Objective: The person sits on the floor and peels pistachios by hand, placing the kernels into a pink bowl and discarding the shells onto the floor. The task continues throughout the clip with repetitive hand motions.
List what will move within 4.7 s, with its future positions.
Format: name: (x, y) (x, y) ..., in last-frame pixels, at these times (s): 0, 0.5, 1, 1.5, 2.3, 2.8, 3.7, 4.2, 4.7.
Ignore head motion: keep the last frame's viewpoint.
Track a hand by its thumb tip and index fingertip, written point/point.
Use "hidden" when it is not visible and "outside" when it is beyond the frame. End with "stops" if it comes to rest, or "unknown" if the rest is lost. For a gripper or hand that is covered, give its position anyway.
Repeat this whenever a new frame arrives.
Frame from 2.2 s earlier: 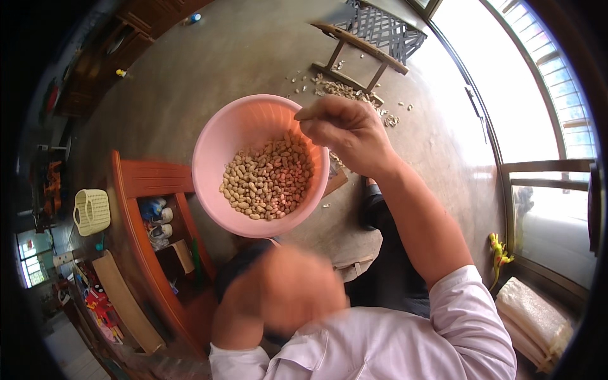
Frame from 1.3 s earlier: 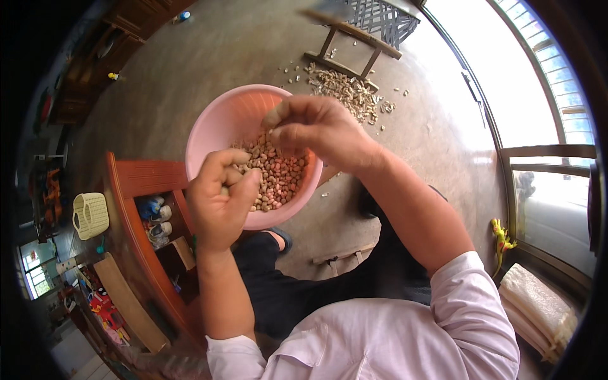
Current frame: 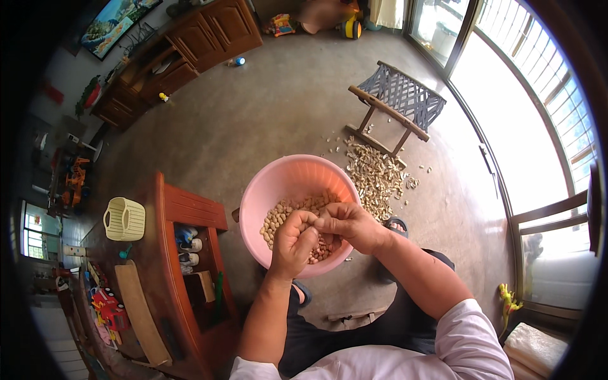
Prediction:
left hand: (315, 228)/(318, 224) (314, 222)/(313, 216) (314, 223)/(315, 219) (315, 221)/(313, 218) (312, 225)/(315, 220) (312, 226)/(315, 219) (311, 225)/(314, 223) (310, 223)/(315, 216) (305, 219)/(309, 214)
right hand: (318, 220)/(325, 230) (315, 211)/(316, 224) (318, 218)/(320, 218) (318, 213)/(320, 222) (320, 219)/(327, 228) (319, 214)/(323, 226) stops

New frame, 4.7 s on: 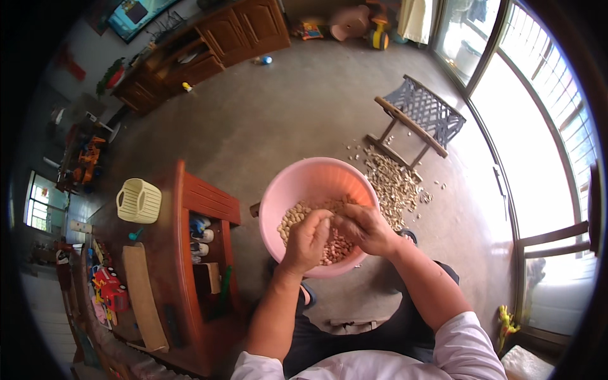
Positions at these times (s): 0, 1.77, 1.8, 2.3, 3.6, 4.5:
right hand: (340, 223)/(344, 224) (334, 214)/(333, 224) (334, 215)/(332, 224) (331, 220)/(330, 227) (336, 232)/(333, 223) (336, 226)/(335, 220)

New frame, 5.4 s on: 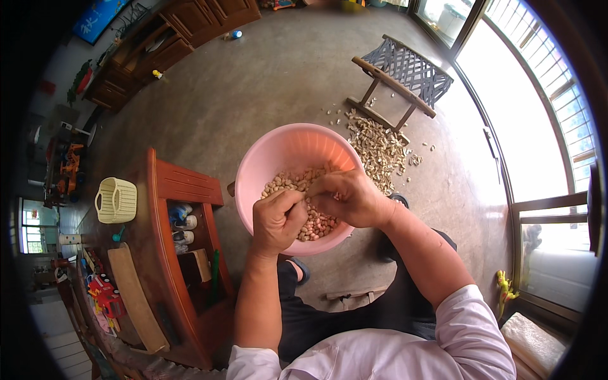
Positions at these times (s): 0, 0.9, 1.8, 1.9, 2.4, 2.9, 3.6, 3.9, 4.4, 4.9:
left hand: (301, 202)/(302, 200) (296, 198)/(299, 196) (295, 198)/(298, 197) (295, 198)/(300, 196) (296, 194)/(298, 195) (303, 196)/(305, 189) (305, 203)/(311, 196) (309, 198)/(312, 191) (364, 178)/(364, 172) (283, 166)/(310, 164)
right hand: (319, 204)/(314, 196) (317, 204)/(310, 193) (314, 204)/(310, 193) (315, 204)/(310, 193) (310, 194)/(305, 193) (317, 199)/(317, 197) (327, 204)/(323, 200) (329, 201)/(324, 195) (404, 166)/(394, 154) (319, 209)/(313, 191)

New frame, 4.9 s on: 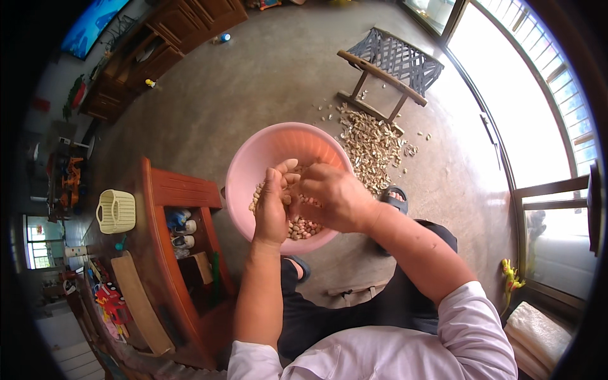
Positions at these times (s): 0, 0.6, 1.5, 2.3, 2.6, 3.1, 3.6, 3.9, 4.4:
peanut pod: (294, 187) (287, 186) (301, 193) (302, 202) (301, 204) (294, 191) (303, 184) hidden hidden
left hand: (266, 168)/(295, 163) (279, 188)/(288, 185) (311, 202)/(302, 187) (317, 218)/(303, 205) (314, 219)/(299, 209) (302, 194)/(290, 197) (315, 189)/(308, 177) (293, 205)/(289, 192) (291, 211)/(290, 209)
right hand: (304, 209)/(297, 191) (301, 196)/(292, 185) (302, 194)/(310, 202) (304, 204)/(315, 209) (303, 203)/(312, 208) (299, 187)/(307, 191) (306, 186)/(308, 193) (355, 160)/(359, 153) (340, 173)/(338, 156)

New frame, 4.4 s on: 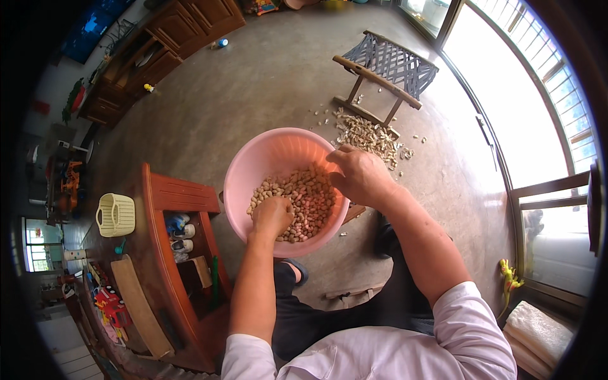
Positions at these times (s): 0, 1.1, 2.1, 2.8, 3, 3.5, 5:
peanut pod: hidden (285, 194) (293, 188) (302, 192) (299, 193) (296, 200) (292, 189)
left hand: (288, 215)/(288, 212) (285, 201)/(284, 196) (288, 196)/(292, 186) (300, 198)/(302, 194) (295, 197)/(296, 197) (291, 204)/(295, 205) (282, 191)/(289, 190)
right hand: (335, 176)/(333, 160) (291, 201)/(292, 193) (297, 197)/(306, 193) (308, 204)/(316, 202) (308, 205)/(313, 201) (302, 210)/(312, 205) (298, 193)/(302, 191)

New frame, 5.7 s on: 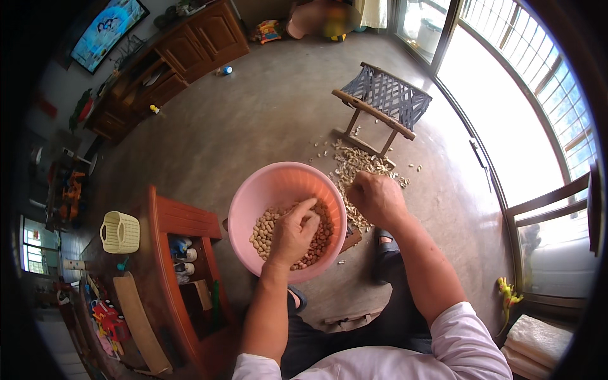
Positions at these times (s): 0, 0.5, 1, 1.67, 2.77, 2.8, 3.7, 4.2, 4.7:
left hand: (316, 216)/(316, 204) (276, 246)/(271, 226) (278, 241)/(282, 236) (292, 225)/(293, 221) (276, 218)/(284, 216) (276, 217)/(283, 215) (284, 219)/(287, 222) (291, 227)/(289, 218) (298, 231)/(291, 220)
right hand: (352, 190)/(362, 192) (336, 214)/(337, 199) (327, 224)/(326, 216) (310, 236)/(304, 222) (292, 235)/(288, 227) (292, 236)/(288, 227) (298, 223)/(300, 219) (294, 218)/(294, 228) (293, 224)/(300, 229)

